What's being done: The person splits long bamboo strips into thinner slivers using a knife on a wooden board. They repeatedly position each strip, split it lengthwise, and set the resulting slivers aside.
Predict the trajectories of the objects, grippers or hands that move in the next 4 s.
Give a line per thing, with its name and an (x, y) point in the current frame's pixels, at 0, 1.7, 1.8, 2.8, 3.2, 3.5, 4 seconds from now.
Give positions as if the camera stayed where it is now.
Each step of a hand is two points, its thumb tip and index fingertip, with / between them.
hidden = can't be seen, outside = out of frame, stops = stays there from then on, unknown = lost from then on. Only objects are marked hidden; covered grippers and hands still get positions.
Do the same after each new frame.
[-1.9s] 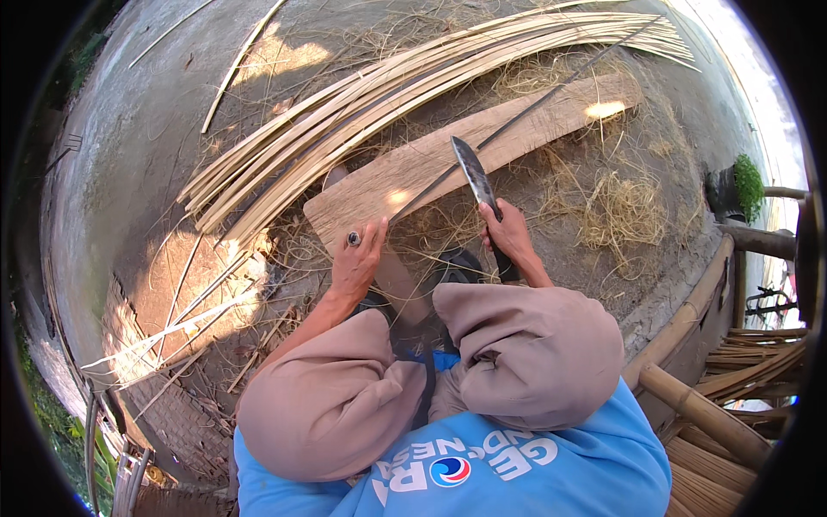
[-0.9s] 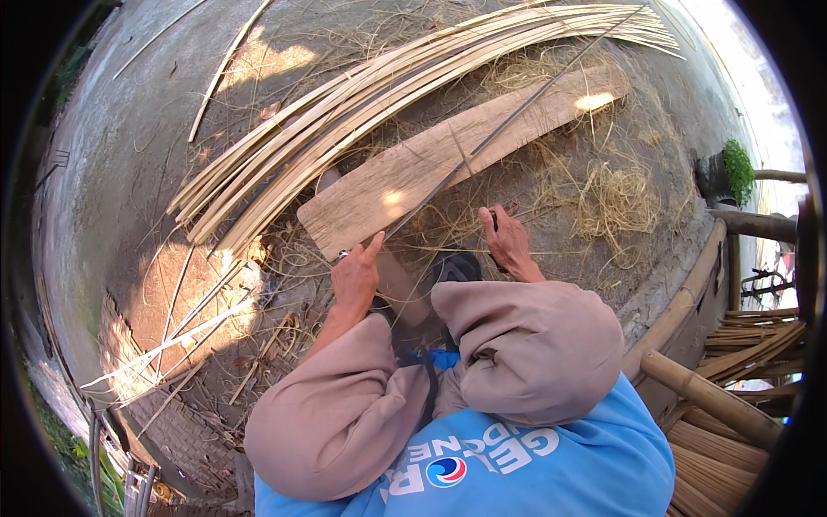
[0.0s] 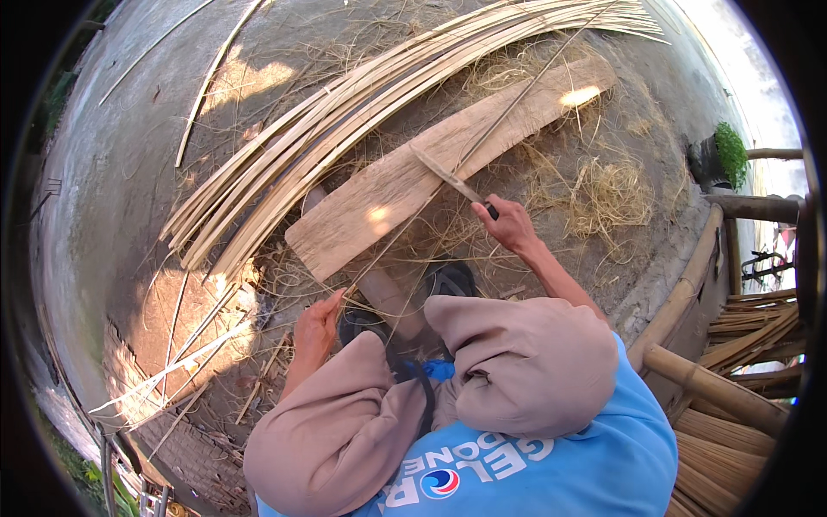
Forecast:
knife with black handle: (456, 184) (468, 181) (488, 171) (495, 147) (515, 160) (455, 195) (460, 185)
long thin bamboo strip: (446, 181) (434, 177) (433, 179) (466, 175) (464, 176) (447, 186) (446, 177)
left hand: (339, 304)/(345, 288) (329, 299)/(326, 310) (329, 298)/(326, 309) (372, 286)/(371, 286) (371, 276)/(359, 300) (343, 309)/(333, 331) (365, 278)/(365, 300)
right hand: (474, 207)/(491, 216) (479, 204)/(496, 218) (484, 195)/(500, 211) (498, 164)/(508, 189) (517, 183)/(524, 203) (483, 204)/(497, 216) (477, 205)/(493, 217)

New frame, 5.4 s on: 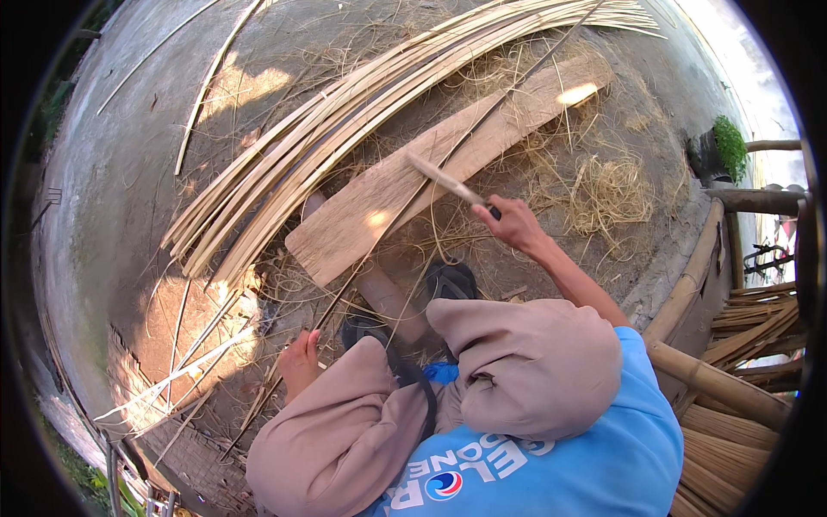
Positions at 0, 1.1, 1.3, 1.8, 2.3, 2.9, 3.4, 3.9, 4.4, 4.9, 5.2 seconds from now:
knife with black handle: (454, 186) (451, 174) (475, 166) (525, 127) (555, 127) (428, 192) (405, 221) (398, 271) (491, 138) (486, 148) (420, 237)
long thin bamboo strip: (413, 198) (410, 198) (409, 208) (414, 200) (411, 207) (404, 212) (390, 229) (398, 232) (403, 222) (410, 220) (409, 212)
left hand: (315, 333)/(309, 347) (334, 296)/(328, 321) (315, 323)/(311, 347) (294, 343)/(290, 364) (275, 377)/(270, 395) (286, 354)/(278, 371) (321, 327)/(317, 344) (339, 322)/(336, 333) (326, 344)/(321, 354) (315, 352)/(310, 345) (343, 305)/(343, 323)
right hand: (485, 191)/(504, 205) (458, 214)/(478, 222) (478, 203)/(497, 212) (526, 151)/(536, 173) (530, 140)/(533, 170) (457, 214)/(479, 218) (433, 243)/(455, 247) (442, 252)/(463, 250) (493, 171)/(512, 192) (495, 169)/(508, 190) (458, 236)/(481, 234)

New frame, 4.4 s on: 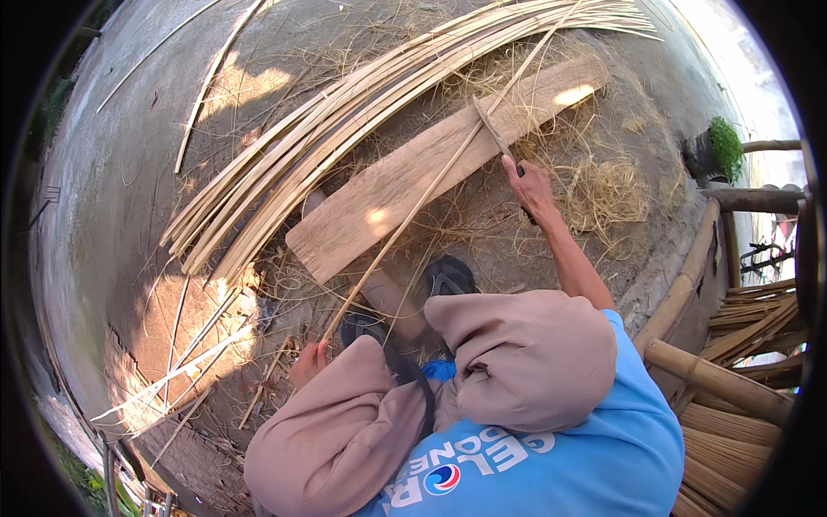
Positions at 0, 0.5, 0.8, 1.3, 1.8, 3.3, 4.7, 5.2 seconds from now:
knife with black handle: (496, 137) (491, 147) (424, 234) (435, 186) (406, 234) (478, 143) (518, 137) (434, 213)
left hand: (327, 339)/(323, 350) (317, 347)/(312, 340) (346, 300)/(345, 319) (370, 271)/(366, 289) (329, 310)/(321, 339) (329, 309)/(322, 338) (354, 296)/(348, 277) (347, 290)/(346, 282)
right hand: (498, 170)/(516, 191) (499, 167)/(512, 189) (462, 234)/(485, 232) (448, 219)/(467, 231) (445, 226)/(469, 228) (492, 170)/(503, 191) (517, 158)/(531, 181) (446, 245)/(465, 250)

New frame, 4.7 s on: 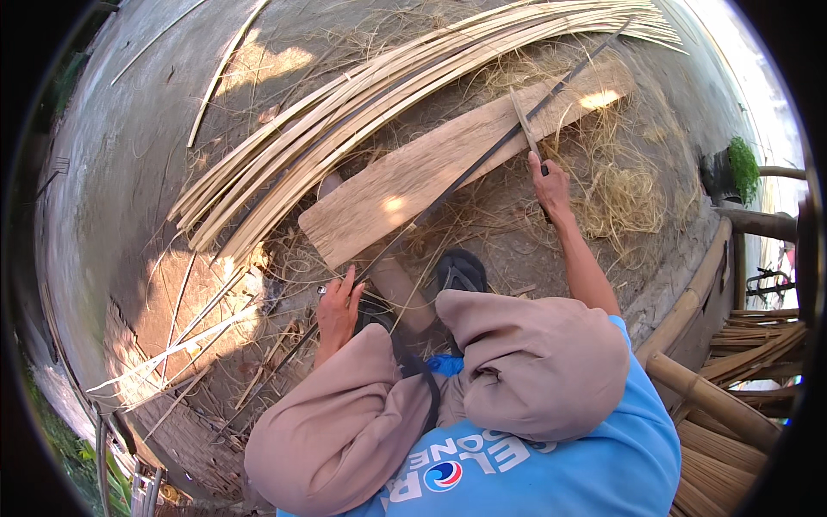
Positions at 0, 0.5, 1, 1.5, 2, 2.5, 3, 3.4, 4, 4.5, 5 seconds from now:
knife with black handle: (530, 136) (443, 207) (543, 127) (539, 123) (501, 144) (478, 160) (447, 186) (454, 189) (449, 196) (438, 222) (474, 177)
long thin bamboo strip: (413, 224) (405, 224) (406, 212) (400, 219) (399, 214) (400, 218) (411, 217) (414, 209) (416, 222) (412, 228) (411, 228)
left hand: (359, 288)/(354, 268) (352, 281)/(350, 273) (333, 290)/(331, 283) (307, 325)/(307, 336) (337, 286)/(327, 298) (281, 354)/(277, 358) (355, 296)/(348, 304) (345, 302)/(334, 315) (373, 274)/(367, 255) (367, 278)/(366, 261) (324, 312)/(324, 300)
right hand: (528, 156)/(540, 180) (454, 240)/(472, 246) (533, 147)/(540, 172) (531, 140)/(538, 170) (494, 181)/(509, 200) (500, 170)/(518, 191) (461, 214)/(479, 231) (480, 203)/(500, 218) (462, 227)/(478, 237) (473, 223)/(490, 230) (505, 188)/(517, 200)

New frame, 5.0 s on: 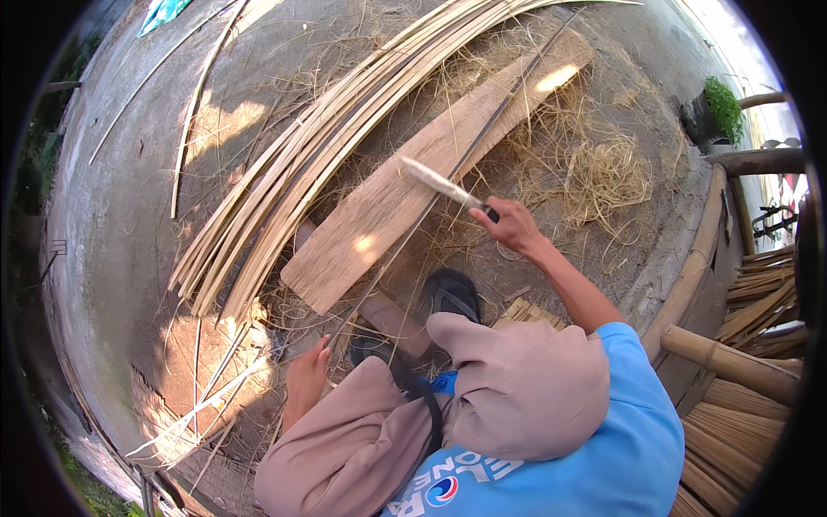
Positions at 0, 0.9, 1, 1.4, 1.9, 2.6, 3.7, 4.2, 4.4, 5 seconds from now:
knife with black handle: (451, 190) (410, 234) (473, 166) (413, 259) (415, 251) (453, 169) (487, 142) (470, 204) (395, 286) (473, 149)
long thin bamboo strip: (397, 253) (384, 254) (387, 257) (383, 248) (381, 264) (376, 276) (372, 273) (366, 272) (364, 275) (364, 282)
left hand: (327, 350)/(326, 338) (321, 356)/(326, 368) (311, 371)/(318, 383) (308, 376)/(314, 392) (307, 381)/(308, 403) (319, 367)/(314, 392) (293, 386)/(290, 406) (342, 314)/(340, 326) (332, 329)/(333, 351) (346, 313)/(348, 325)
right hand: (483, 195)/(500, 204) (452, 225)/(474, 227) (491, 189)/(511, 198) (452, 237)/(472, 231) (451, 244)/(473, 241) (469, 194)/(484, 212) (486, 183)/(509, 195) (467, 212)/(476, 236) (432, 277)/(454, 265) (476, 178)/(488, 204)

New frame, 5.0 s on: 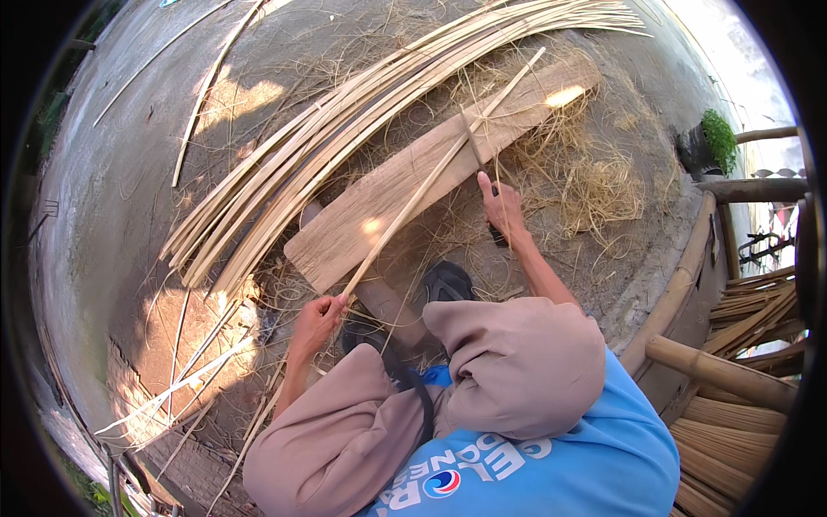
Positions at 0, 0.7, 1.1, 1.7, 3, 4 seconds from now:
knife with black handle: (476, 153) (415, 242) (494, 140) (478, 159) (507, 130) (525, 146)
long thin bamboo strip: (360, 271) (352, 273) (350, 277) (346, 289) (351, 290) (322, 279)
left hand: (341, 300)/(340, 314) (296, 349)/(286, 372) (281, 370)/(275, 391) (301, 348)/(296, 371) (278, 401)/(275, 419) (271, 400)/(269, 407)
right hand: (477, 180)/(485, 206) (456, 222)/(479, 223) (486, 175)/(504, 190) (481, 182)/(497, 202) (509, 152)/(523, 174) (527, 149)/(523, 178)

